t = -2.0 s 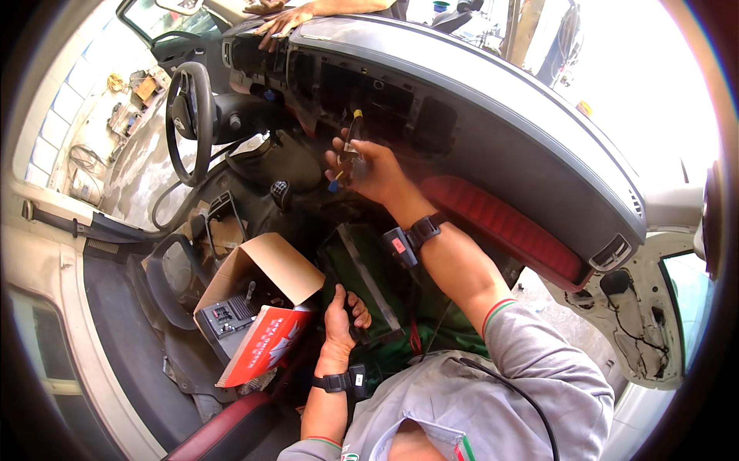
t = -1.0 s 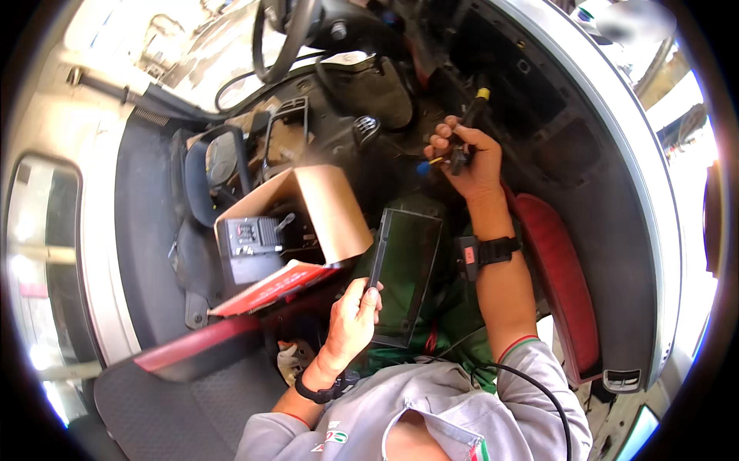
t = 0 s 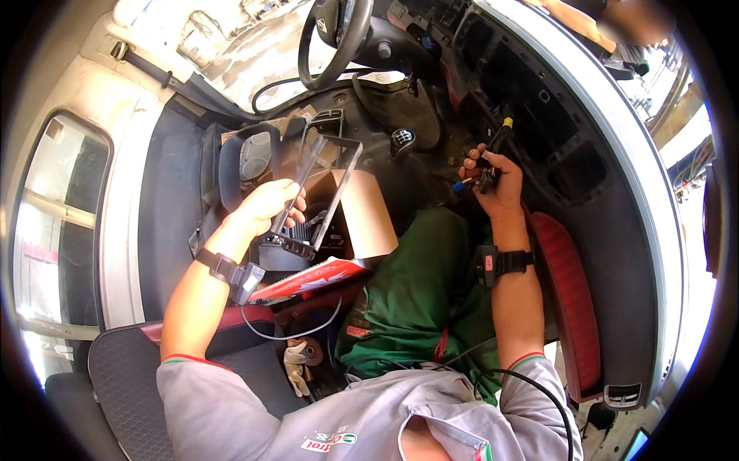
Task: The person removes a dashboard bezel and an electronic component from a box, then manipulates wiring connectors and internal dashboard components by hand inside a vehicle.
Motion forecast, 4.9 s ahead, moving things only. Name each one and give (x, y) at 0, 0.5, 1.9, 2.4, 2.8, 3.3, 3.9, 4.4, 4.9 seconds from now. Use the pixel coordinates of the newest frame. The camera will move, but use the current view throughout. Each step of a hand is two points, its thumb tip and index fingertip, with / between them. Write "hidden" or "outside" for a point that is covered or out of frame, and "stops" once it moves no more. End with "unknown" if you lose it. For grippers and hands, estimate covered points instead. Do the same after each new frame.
black dashboard bezel frame: (316, 196) (324, 222) (341, 239) stops
black wiring harness with connectors: (491, 159) (491, 162) hidden hidden hidden hidden (470, 154) (477, 153) (478, 147)
strip of yellow tape: (508, 122) (510, 123) hidden hidden hidden hidden (480, 136) (488, 133) (497, 125)
left hand: (296, 185)/(302, 196) (306, 219)/(308, 229) (545, 136)/(536, 125) (545, 130)/(538, 123) (546, 130)/(537, 119) (540, 134)/(531, 124) (491, 94)/(483, 95) (490, 135)/(485, 129) (493, 122)/(493, 123)
right hand: (490, 153)/(483, 147) (489, 154)/(481, 147) (456, 164)/(452, 160) (474, 162)/(463, 156) (447, 163)/(450, 157) (439, 162)/(436, 163) (453, 150)/(449, 154) (458, 153)/(463, 159) (489, 142)/(484, 141)

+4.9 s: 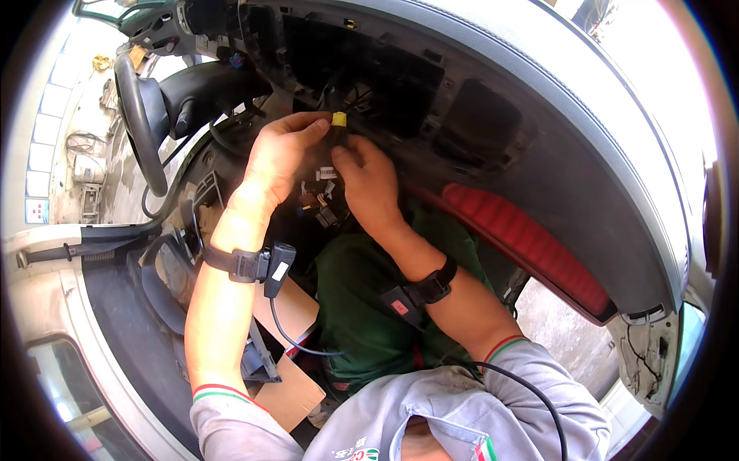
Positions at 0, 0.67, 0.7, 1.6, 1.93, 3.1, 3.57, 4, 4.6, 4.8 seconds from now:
black wiring harness with connectors: (330, 161) (334, 161) (333, 161) (307, 151) (309, 156) (346, 155) (342, 152) (337, 154) (352, 155) (357, 154)
strip of yellow tape: (338, 119) (343, 118) (341, 119) (327, 114) (328, 117) (339, 125) (336, 125) (333, 125) (354, 114) (360, 113)
left hand: (329, 121)/(334, 117) (332, 123)/(332, 115) (330, 125)/(331, 117) (290, 169)/(298, 166) (297, 175)/(302, 170) (345, 138)/(328, 128) (332, 130)/(324, 127) (318, 121)/(333, 122) (341, 112)/(347, 126) (346, 113)/(349, 131)
right hand: (339, 148)/(335, 146) (339, 148)/(333, 148) (339, 149)/(333, 148) (327, 157)/(317, 142) (328, 137)/(321, 125) (333, 155)/(336, 150) (337, 160)/(344, 138) (338, 155)/(347, 137) (349, 137)/(336, 143) (367, 132)/(343, 143)

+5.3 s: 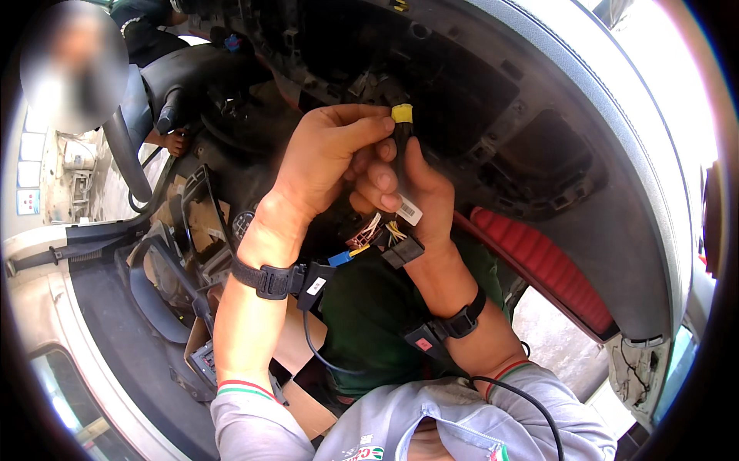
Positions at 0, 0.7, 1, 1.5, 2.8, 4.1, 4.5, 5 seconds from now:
black wiring harness with connectors: (398, 171) (392, 170) (391, 170) (392, 172) (401, 172) (376, 164) stops
strip of yellow tape: (402, 113) (394, 116) (393, 117) (397, 118) (410, 121) (364, 129) stops
left hand: (383, 119)/(394, 125) (374, 104)/(380, 125) (377, 105)/(379, 129) (385, 110)/(382, 136) (394, 121)/(396, 118) (349, 139)/(358, 120) (349, 136)/(368, 125) (347, 142)/(366, 131)
right hand: (420, 135)/(394, 154) (411, 136)/(386, 158) (408, 138)/(381, 159) (408, 140)/(382, 161) (418, 138)/(396, 161) (360, 156)/(364, 166) (359, 158)/(363, 169) (357, 163)/(364, 178)

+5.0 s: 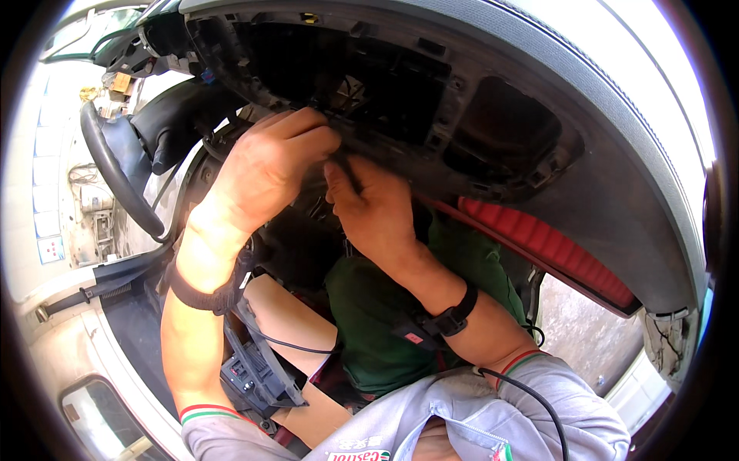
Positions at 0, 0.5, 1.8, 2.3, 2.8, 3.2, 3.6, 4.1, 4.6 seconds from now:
black wiring harness with connectors: (349, 171) (343, 169) (345, 170) (339, 171) (344, 168) (340, 170) (339, 164) (337, 158) (342, 166)
left hand: (314, 154)/(327, 141) (304, 149)/(312, 133) (314, 149)/(311, 144) (306, 143)/(305, 144) (313, 150)/(317, 141) (312, 154)/(312, 145) (296, 153)/(298, 144) (307, 138)/(301, 130) (304, 136)/(315, 138)
right hand: (331, 172)/(342, 184) (328, 168)/(341, 184) (333, 174)/(342, 174) (330, 182)/(337, 165) (334, 180)/(342, 167) (336, 181)/(343, 169) (323, 184)/(327, 172) (332, 169)/(335, 157) (330, 166)/(320, 165)

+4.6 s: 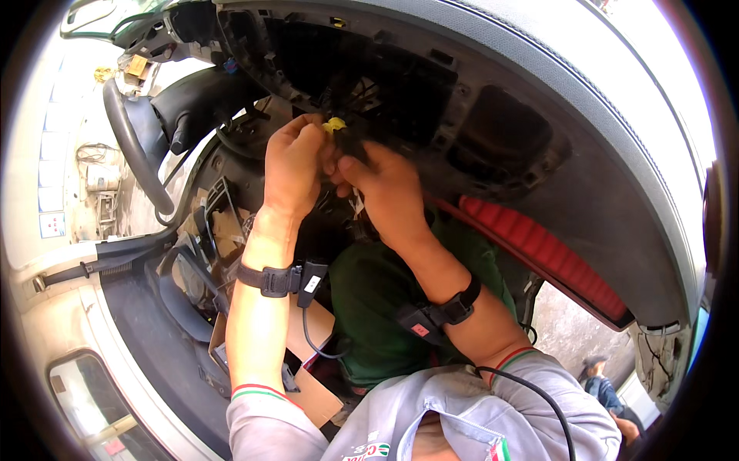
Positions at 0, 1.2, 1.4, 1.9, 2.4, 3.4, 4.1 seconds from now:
black wiring harness with connectors: (353, 159) (363, 159) (370, 152) (355, 160) (361, 166) (356, 161) (356, 161)
strip of yellow tape: (333, 123) (354, 112) (371, 106) (363, 114) (353, 123) (349, 126) (328, 102)
left hand: (321, 129)/(331, 132) (345, 119)/(362, 119) (360, 115)/(378, 114) (343, 120)/(336, 87) (350, 133)/(351, 109) (321, 130)/(320, 118) (329, 138)/(337, 127)
right hand: (343, 158)/(333, 157) (362, 142)/(344, 153) (366, 139)/(347, 152) (337, 163)/(338, 145) (349, 163)/(367, 126) (353, 155)/(353, 143) (348, 160)/(354, 150)

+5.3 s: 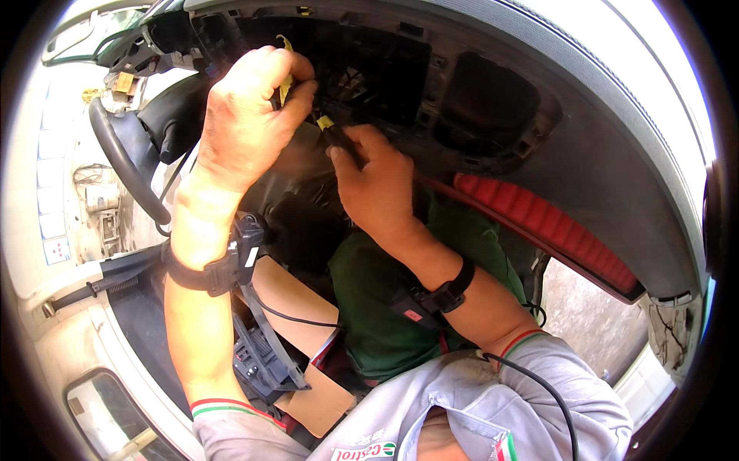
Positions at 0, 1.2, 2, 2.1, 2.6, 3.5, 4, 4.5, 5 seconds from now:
strip of yellow tape: (285, 78) (329, 100) (259, 77) (256, 76) (302, 138) (328, 130) (328, 125) stops
left hand: (301, 94)/(305, 79) (313, 138)/(316, 129) (294, 116)/(296, 107) (284, 109)/(284, 100) (321, 138)/(312, 126) (356, 138)/(346, 127) (360, 139)/(348, 128) (359, 139)/(346, 127) (355, 136)/(341, 127)
right hand: (339, 151)/(343, 136) (343, 158)/(348, 144) (341, 158)/(342, 142) (341, 157)/(344, 142) (336, 152)/(341, 138) (357, 116)/(358, 105) (356, 120)/(358, 108) (358, 125)/(361, 116) (357, 122)/(364, 117)

